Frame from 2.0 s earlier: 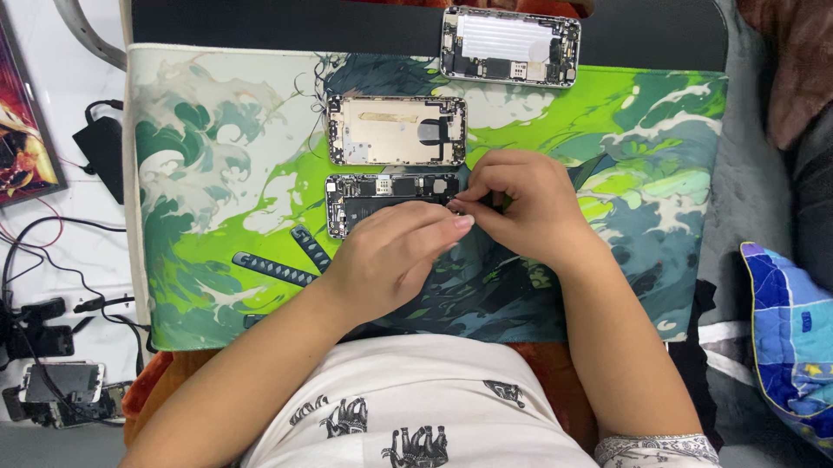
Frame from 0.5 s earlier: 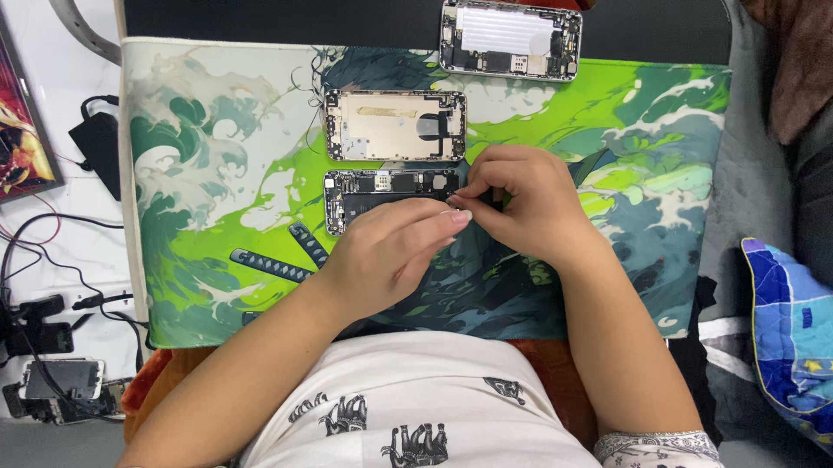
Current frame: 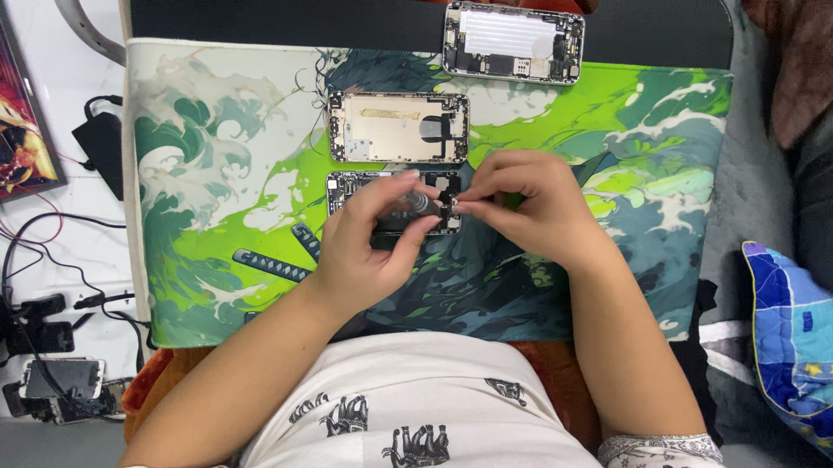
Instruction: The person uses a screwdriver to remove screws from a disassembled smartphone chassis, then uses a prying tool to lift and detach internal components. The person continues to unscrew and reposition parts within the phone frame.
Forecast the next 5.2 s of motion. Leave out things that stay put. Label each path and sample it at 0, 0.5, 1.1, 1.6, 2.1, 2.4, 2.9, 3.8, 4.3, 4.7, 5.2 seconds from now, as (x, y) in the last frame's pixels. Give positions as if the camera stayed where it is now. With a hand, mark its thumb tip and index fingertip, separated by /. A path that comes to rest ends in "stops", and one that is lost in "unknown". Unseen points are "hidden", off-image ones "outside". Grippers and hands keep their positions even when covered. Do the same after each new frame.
gray precision screwdriver: (415, 204) (412, 194) (251, 170) (45, 202) (119, 194) (119, 205) (117, 225) (155, 160) (114, 195) (204, 196) (240, 185)
lap desk with green anime mat: (427, 191) (427, 191) (427, 191) (427, 191) (425, 183) (377, 163) (403, 167) (418, 160) (405, 164) (409, 181) (409, 181)
empty gold phone housing: (398, 129) (398, 129) (398, 129) (398, 129) (398, 112) (364, 74) (416, 99) (393, 88) (380, 99) (383, 127) (383, 127)
open phone chassis with black battery: (394, 203) (394, 203) (394, 203) (394, 203) (388, 195) (341, 171) (416, 189) (389, 161) (380, 182) (387, 197) (387, 197)
silver phone chassis with white panel: (513, 44) (513, 44) (513, 44) (513, 44) (536, 20) (519, 6) outside (488, 9) (478, 6) (472, 63) (472, 63)
left hand: (432, 219)/(408, 172) (427, 211)/(392, 167) (282, 192)/(200, 144) (90, 212)/(12, 179) (148, 172)/(119, 136) (43, 111)/(53, 97) (140, 201)/(102, 163) (182, 139)/(167, 110) (131, 184)/(111, 169) (156, 193)/(158, 195) (281, 200)/(204, 156)
right hand: (463, 210)/(465, 199) (460, 211)/(464, 200) (401, 148)/(416, 142) (460, 103)/(463, 110) (661, 189)/(715, 142) (607, 192)/(660, 157) (687, 123)/(690, 116) (629, 152)/(666, 124) (650, 167)/(679, 133) (472, 213)/(468, 177) (413, 248)/(414, 151)

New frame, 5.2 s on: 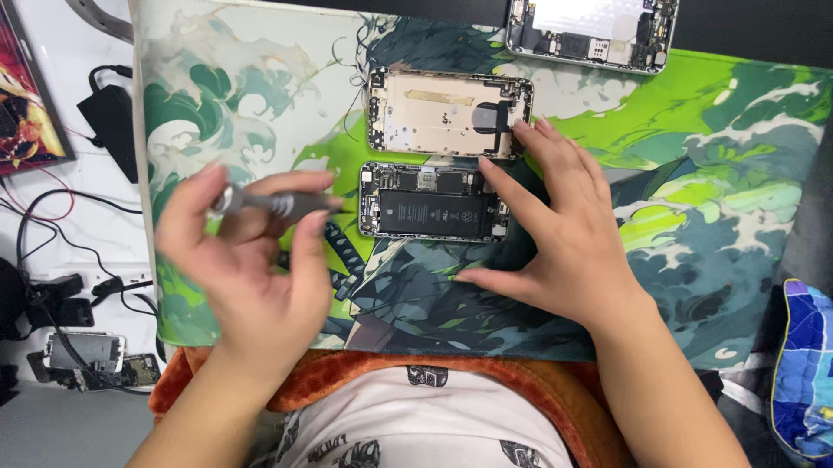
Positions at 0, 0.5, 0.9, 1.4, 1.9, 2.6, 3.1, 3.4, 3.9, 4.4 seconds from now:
gray precision screwdriver: (277, 204) (406, 96) (449, 114) (465, 180) (477, 180) (491, 200) (486, 193) (504, 198) (511, 202) (512, 200)
left hand: (322, 217)/(237, 172) (435, 111)/(385, 53) (455, 128)/(434, 102) (484, 189)/(468, 142) (489, 196)/(482, 153) (499, 204)/(505, 172) (503, 214)/(485, 168) (518, 216)/(517, 172) (520, 216)/(519, 179) (522, 211)/(524, 175)
right hand: (463, 272)/(481, 163) (485, 255)/(497, 179) (479, 247)/(497, 163) (482, 197)/(492, 184) (485, 197)/(491, 180) (489, 204)/(500, 188) (523, 217)/(530, 185) (520, 195)/(545, 193) stops

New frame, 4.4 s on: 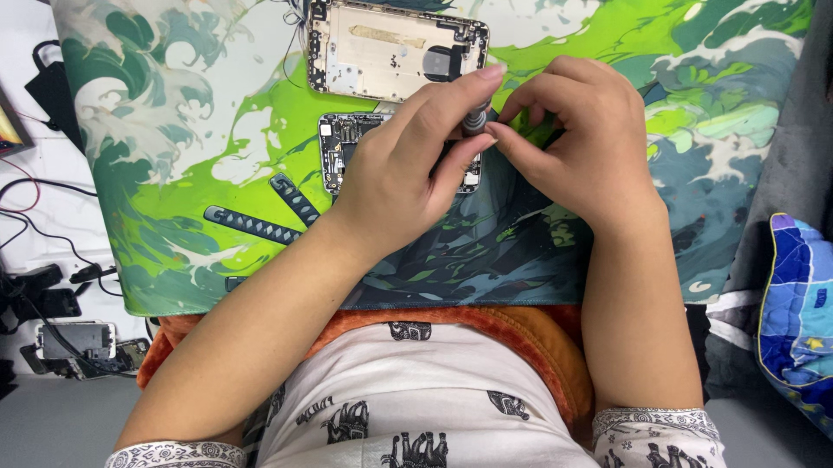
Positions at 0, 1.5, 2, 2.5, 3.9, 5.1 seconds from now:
gray precision screwdriver: (475, 120) (475, 132) (482, 139) (477, 136) hidden (422, 78)
left hand: (490, 135)/(484, 82) (491, 150)/(475, 98) (496, 154)/(495, 100) (496, 153)/(483, 102) (514, 162)/(553, 161) (431, 91)/(415, 36)
right hand: (495, 127)/(523, 121) (483, 155)/(498, 136) (487, 156)/(492, 132) (519, 114)/(525, 92) (499, 121)/(518, 105) (482, 130)/(513, 107)

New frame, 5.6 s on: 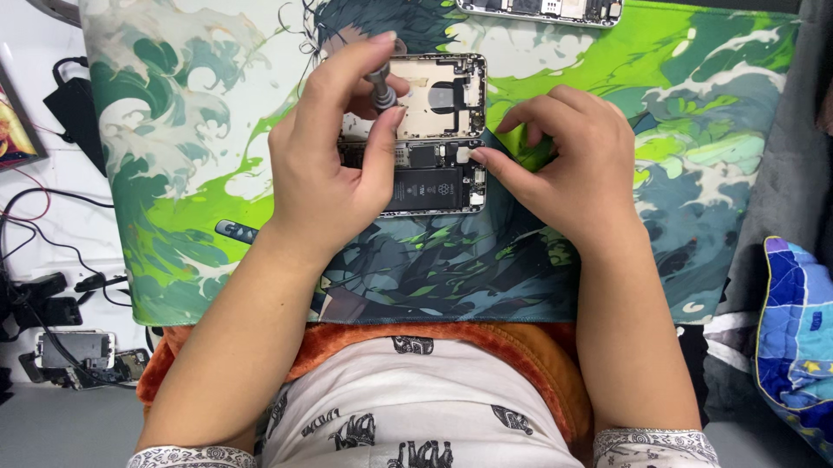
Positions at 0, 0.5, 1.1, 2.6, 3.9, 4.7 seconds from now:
gray precision screwdriver: (381, 86) (355, 70) (358, 73) (345, 72) (375, 64) (378, 64)
left hand: (392, 103)/(378, 55) (372, 85)/(331, 37) (373, 87)/(340, 41) (366, 85)/(314, 40) (399, 80)/(351, 32) (405, 85)/(354, 39)
right hand: (480, 157)/(512, 135) (469, 164)/(475, 136) (470, 161)/(480, 136) (444, 112)/(444, 97) (424, 110)/(440, 99) (428, 109)/(437, 97)

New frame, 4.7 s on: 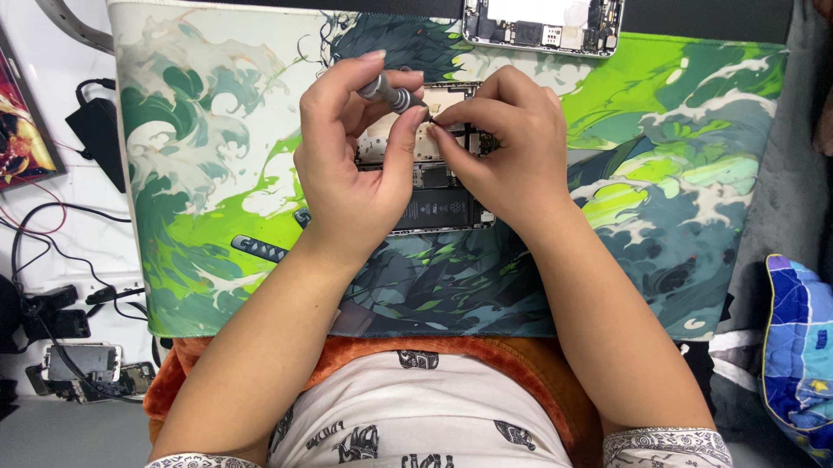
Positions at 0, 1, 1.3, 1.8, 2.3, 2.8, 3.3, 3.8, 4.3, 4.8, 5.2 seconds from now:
gray precision screwdriver: (394, 95) (406, 104) (408, 103) (437, 118) (437, 117) (438, 118) (439, 120) stops
left hand: (417, 112)/(374, 73) (424, 115)/(396, 76) (426, 113)/(398, 73) (441, 130)/(441, 83) (442, 129)/(444, 78) (442, 131)/(441, 89) (442, 131)/(445, 89) (443, 133)/(449, 85) (446, 135)/(448, 87) (444, 134)/(450, 87) (442, 134)/(443, 91)
right hand: (436, 133)/(444, 123) (439, 139)/(449, 126) (440, 138)/(447, 124) (449, 141)/(453, 123) (448, 140)/(454, 126) (452, 139)/(453, 123) (453, 141)/(454, 126) (454, 141)/(453, 125) (454, 144)/(456, 126) (454, 144)/(454, 122) (447, 155)/(455, 123)

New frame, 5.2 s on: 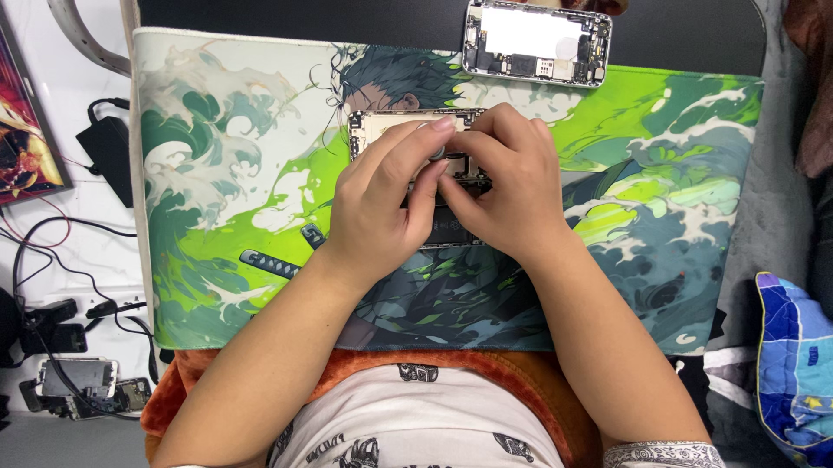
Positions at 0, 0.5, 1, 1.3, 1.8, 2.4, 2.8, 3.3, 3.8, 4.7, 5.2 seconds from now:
gray precision screwdriver: (437, 152) (438, 153) (438, 153) (438, 153) (437, 156) (437, 163) (438, 167) (460, 189) (487, 202) (504, 220) hidden
left hand: (442, 159)/(444, 122) (443, 162)/(444, 126) (444, 164)/(443, 124) (443, 165)/(443, 125) (442, 166)/(437, 128) (442, 170)/(440, 134) (443, 177)/(439, 139) (472, 201)/(462, 164) (496, 214)/(497, 177) (518, 252)/(534, 235) (494, 232)/(522, 237)
right hand: (445, 177)/(453, 147) (449, 173)/(451, 153) (450, 173)/(452, 155) (450, 174)/(453, 154) (473, 170)/(475, 144) outside outside (537, 154)/(558, 162) (501, 186)/(529, 169) stops

